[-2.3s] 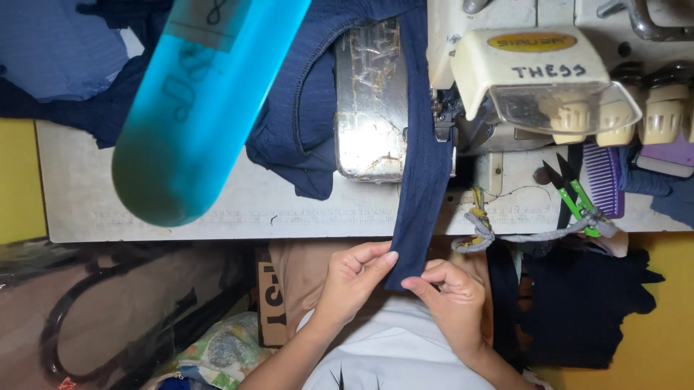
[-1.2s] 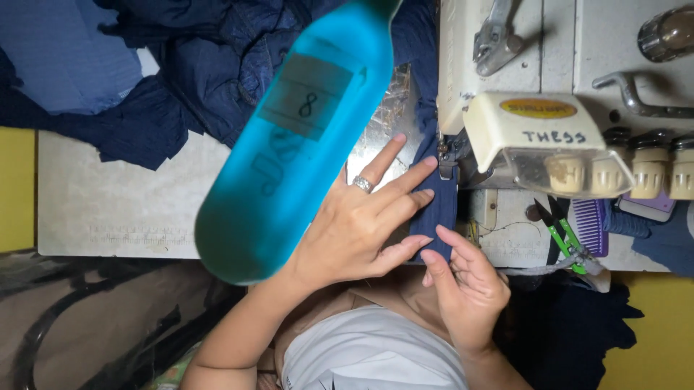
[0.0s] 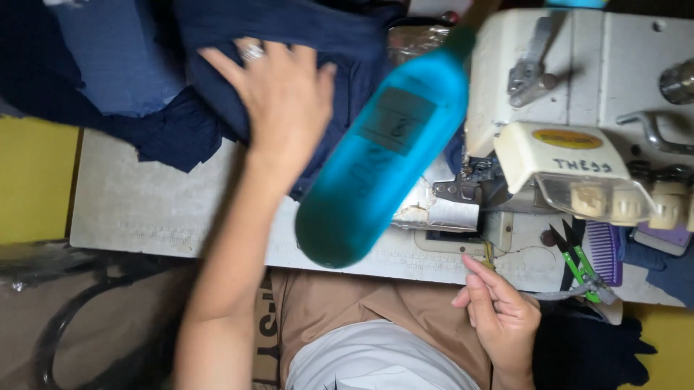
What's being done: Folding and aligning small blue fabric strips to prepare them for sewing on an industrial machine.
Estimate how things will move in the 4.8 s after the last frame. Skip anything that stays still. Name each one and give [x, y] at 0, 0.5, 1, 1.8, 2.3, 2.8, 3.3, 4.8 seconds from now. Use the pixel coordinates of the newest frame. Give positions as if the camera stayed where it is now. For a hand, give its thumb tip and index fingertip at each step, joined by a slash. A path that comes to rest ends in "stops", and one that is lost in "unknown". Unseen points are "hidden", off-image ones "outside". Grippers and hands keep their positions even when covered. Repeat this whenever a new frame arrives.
navy fabric piece with strap: [325, 76] [298, 78] stops
navy fabric piece with strap: hidden hidden [585, 367] [548, 378] [473, 353] [443, 339] [495, 312] [433, 299]
left hand: [325, 67]/[308, 35] [283, 158]/[275, 169] [412, 323]/[419, 316] outside/[552, 361] [390, 326]/[391, 325] [357, 305]/[355, 304] [406, 343]/[413, 326] [455, 289]/[470, 272]
right hand: [471, 279]/[467, 256] [488, 328]/[485, 322] [532, 354]/[536, 353] [516, 384]/[509, 379] outside/[504, 387] outside outside [458, 290]/[468, 277]

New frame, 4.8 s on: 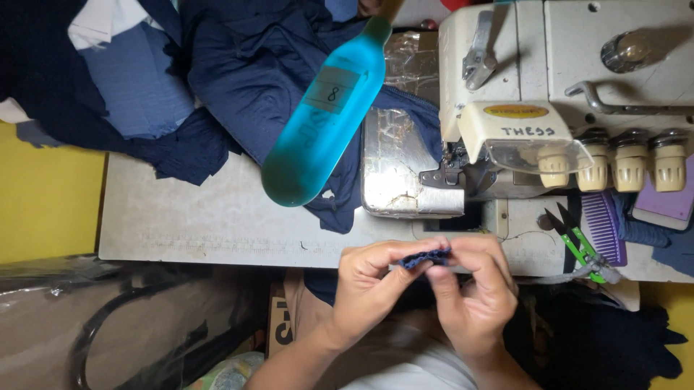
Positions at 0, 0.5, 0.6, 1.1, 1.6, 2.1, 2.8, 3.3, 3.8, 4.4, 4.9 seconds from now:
navy fabric piece with strap: [407, 276] [406, 210] [410, 212] [428, 244] [422, 272] [433, 280] [433, 231] [436, 211] [436, 232] [439, 246] [436, 236]
left hand: [420, 261]/[435, 246] [401, 129]/[416, 129] [400, 120]/[412, 119] [429, 159]/[420, 157] [436, 203]/[440, 189] [445, 228]/[446, 191] [435, 173]/[431, 113] [415, 131]/[411, 107] [414, 293]/[412, 281] [428, 263]/[430, 246] [448, 254]/[445, 177]
right hand: [431, 268]/[442, 256] [408, 277]/[429, 283] [416, 290]/[432, 299] [441, 309]/[441, 287] [411, 341]/[417, 340] [419, 340]/[421, 336] [425, 291]/[438, 303] [428, 257]/[438, 248] [416, 314]/[419, 301] [428, 335]/[445, 345] [439, 278]/[440, 289]

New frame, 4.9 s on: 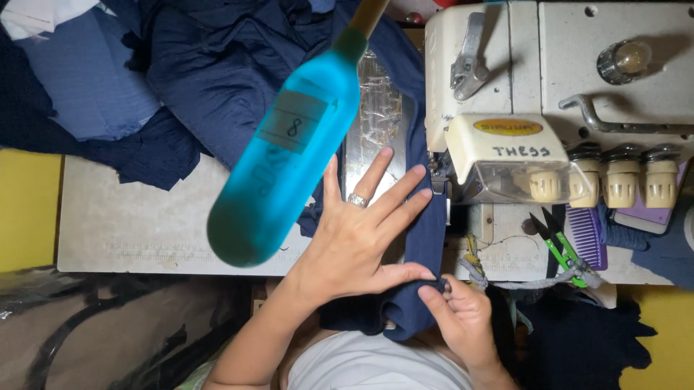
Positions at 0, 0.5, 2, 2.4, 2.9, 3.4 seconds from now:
navy fabric piece with strap: [421, 249] [417, 244] [386, 214] [396, 202] [400, 208] [386, 209]
left hand: [433, 274]/[431, 191] [431, 212]/[424, 126] [344, 197]/[338, 209] [304, 115]/[316, 112] [308, 128]/[297, 136] [390, 281]/[380, 254]
right hand: [424, 290]/[425, 301] [438, 234]/[443, 253] [441, 254]/[447, 233] [434, 215]/[427, 201] [411, 238]/[405, 255] [417, 264]/[415, 233]

